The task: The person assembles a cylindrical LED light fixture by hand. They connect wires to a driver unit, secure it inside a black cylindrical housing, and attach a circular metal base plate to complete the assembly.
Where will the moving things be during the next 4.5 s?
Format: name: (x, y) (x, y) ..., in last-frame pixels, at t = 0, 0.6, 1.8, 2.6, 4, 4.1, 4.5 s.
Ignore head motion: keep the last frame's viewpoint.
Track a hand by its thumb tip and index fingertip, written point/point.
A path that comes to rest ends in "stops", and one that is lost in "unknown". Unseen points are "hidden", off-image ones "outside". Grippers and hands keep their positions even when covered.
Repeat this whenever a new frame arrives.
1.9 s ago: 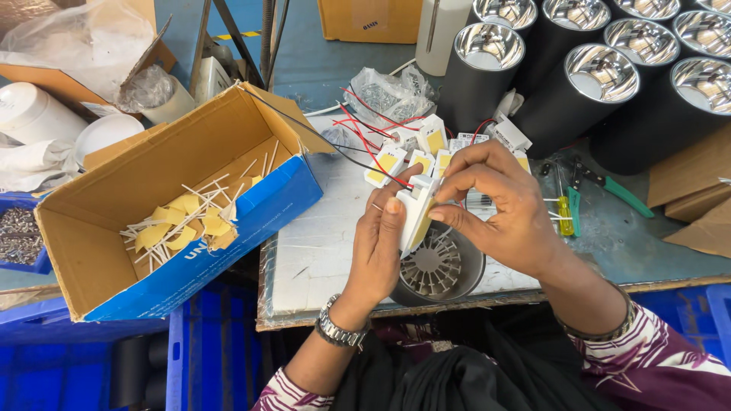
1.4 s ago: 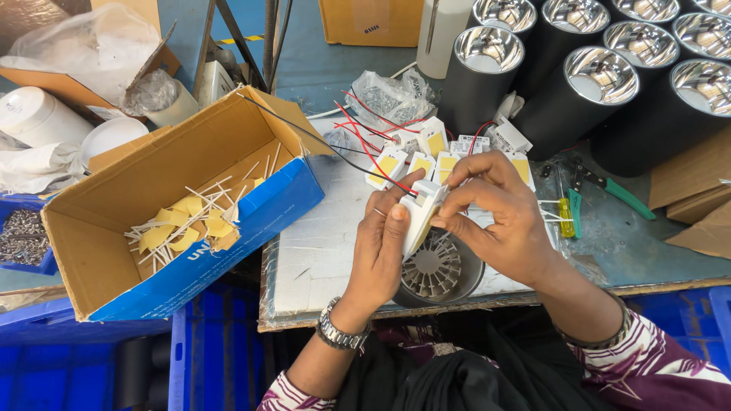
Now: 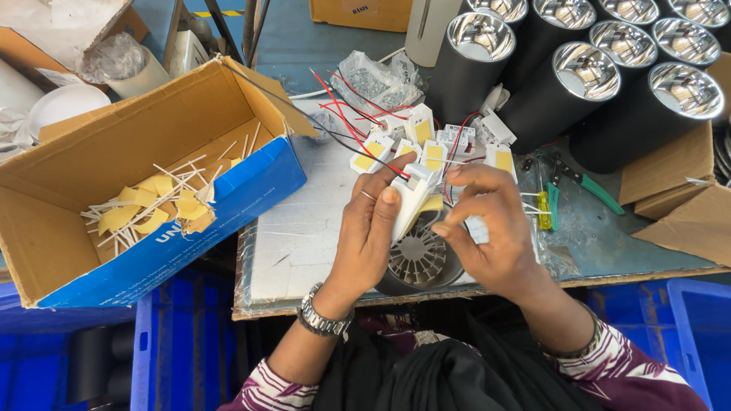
white LED driver with red and black wires: (411, 199) (424, 195) (470, 222) (481, 216) (421, 232) (419, 236) (420, 239)
black cylindrical housing: (420, 253) (420, 253) (420, 253) (420, 253) (406, 231) (407, 235) (416, 235)
yellow adhesive backing strip: (432, 203) (526, 130) hidden hidden hidden hidden hidden
left hand: (393, 192)/(407, 158) (407, 197)/(419, 162) (478, 254)/(472, 176) (421, 253)/(419, 237) (391, 285)/(396, 184) (398, 299)/(393, 189) (420, 299)/(403, 198)
right hand: (430, 228)/(449, 209) (525, 166)/(544, 161) (501, 293)/(473, 254) (514, 224)/(469, 192) (436, 251)/(422, 215) (436, 252)/(420, 218) (438, 257)/(418, 217)

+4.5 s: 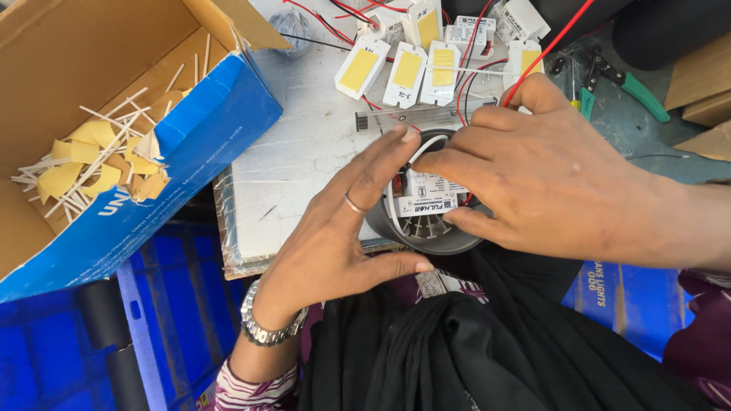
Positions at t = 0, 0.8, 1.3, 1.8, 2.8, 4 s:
white LED driver with red and black wires: (431, 192) (432, 196) (447, 185) (443, 175) (430, 185) (427, 191)
black cylindrical housing: (427, 196) (415, 192) (449, 177) (436, 179) (435, 190) (427, 196)
yellow-handled screwdriver: (574, 120) (574, 120) (574, 120) (574, 120) (665, 43) hidden
left hand: (433, 274)/(410, 148) (398, 233)/(395, 224) (418, 241)/(418, 213) (446, 245)/(436, 192) (454, 246)/(417, 169) (437, 271)/(414, 145)
right hand: (454, 214)/(428, 164) (443, 214)/(429, 178) (455, 212)/(439, 167) (653, 75)/(655, 68) outside (598, 38)/(590, 27)

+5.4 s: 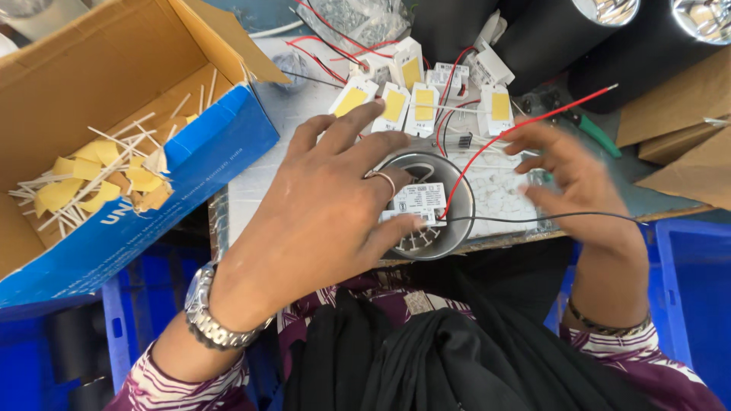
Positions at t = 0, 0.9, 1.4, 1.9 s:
white LED driver with red and black wires: (418, 203) (416, 186) (422, 216) (437, 205)
left hand: (414, 228)/(402, 185) (443, 209)/(444, 191) (419, 166)/(429, 144) (434, 215)/(437, 201)
right hand: (518, 188)/(512, 127) (474, 192)/(499, 184) (503, 105)/(503, 90) (609, 62)/(617, 48)

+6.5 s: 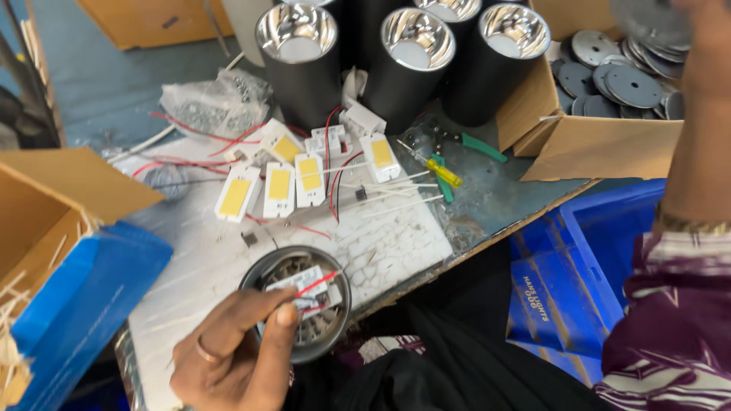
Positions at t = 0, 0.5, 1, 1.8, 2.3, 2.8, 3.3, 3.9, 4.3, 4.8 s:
white LED driver with red and black wires: (304, 292) (296, 299) (292, 303) (283, 335) hidden hidden hidden hidden hidden (278, 284)
black cylindrical housing: (296, 304) (296, 304) (296, 304) (296, 304) (296, 304) (296, 304) (296, 304) (276, 306) (240, 304) (274, 285)
round metal base plate: hidden hidden (405, 145) (401, 158) (342, 256) (324, 273) (273, 324) (260, 321) (285, 309) (325, 289)
stack of dark round plates: (651, 21) (409, 136) (408, 160) (402, 167) (397, 172) stops
left hand: (288, 304)/(280, 293) (290, 284)/(285, 275) (285, 288)/(280, 279) (294, 306)/(291, 288) (298, 315)/(293, 318) (299, 311)/(295, 311) (286, 312)/(270, 305) (314, 342)/(204, 252) (318, 315)/(235, 266) (316, 321)/(237, 270)
right hand: (661, 21)/outside (425, 154)/(423, 122) (435, 191)/(403, 139) (423, 205)/(409, 121) (429, 291)/(347, 193) (414, 319)/(339, 241) (335, 382)/(255, 277) (275, 372)/(215, 321) (298, 376)/(256, 334) (348, 350)/(314, 286)

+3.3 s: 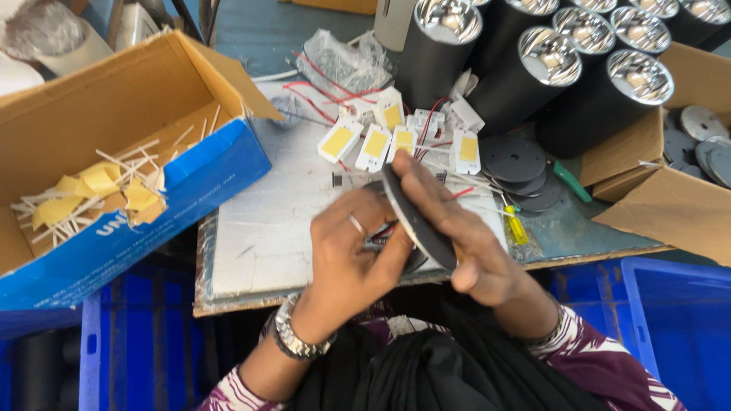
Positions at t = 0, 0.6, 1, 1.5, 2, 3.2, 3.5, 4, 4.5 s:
black cylindrical housing: (388, 228) (374, 232) (354, 215) (378, 214) (376, 211) (370, 215) (366, 216) (361, 217) (362, 221)
round metal base plate: (418, 219) (380, 228) (406, 225) (447, 220) (445, 197) (418, 219) (415, 222) (412, 223) (412, 229)
left hand: (412, 224)/(403, 212) (400, 272)/(335, 164) (401, 257)/(370, 178) (395, 263)/(371, 182) (396, 257)/(364, 179) (411, 258)/(379, 186) (411, 255)/(381, 187) (409, 258)/(378, 188) (414, 252)/(374, 199)
right hand: (462, 279)/(411, 180) (375, 274)/(345, 213) (394, 285)/(374, 236) (447, 279)/(439, 214) (470, 241)/(456, 169) (389, 260)/(394, 193) (389, 265)/(388, 199) (388, 260)/(383, 202) (390, 266)/(387, 206)

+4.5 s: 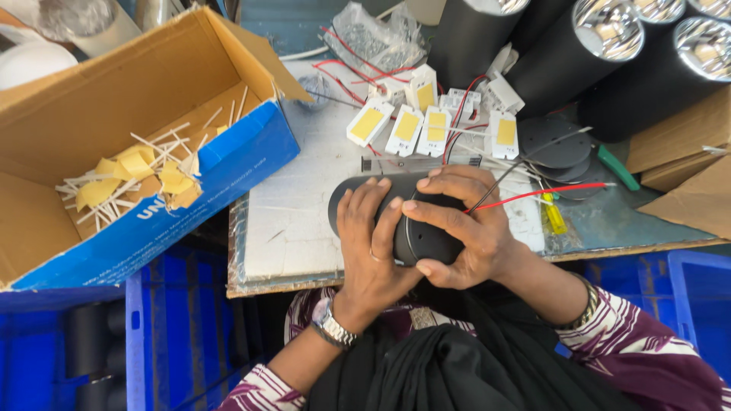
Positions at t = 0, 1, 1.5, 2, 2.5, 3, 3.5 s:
black cylindrical housing: (386, 217) (394, 231) (384, 236) (396, 231) (401, 266) (404, 213) (428, 213)
round metal base plate: (439, 228) (455, 239) (443, 250) (460, 231) (435, 280) (463, 218) (498, 205)
left hand: (440, 250)/(399, 196) (436, 274)/(396, 223) (423, 292)/(420, 196) (444, 264)/(413, 188) (407, 319)/(401, 213) (434, 263)/(431, 171) (464, 238)/(461, 180)
right hand: (415, 265)/(413, 204) (441, 262)/(436, 216) (430, 295)/(417, 250) (446, 257)/(438, 201) (438, 320)/(422, 257) (451, 255)/(446, 201) (496, 197)/(484, 169)

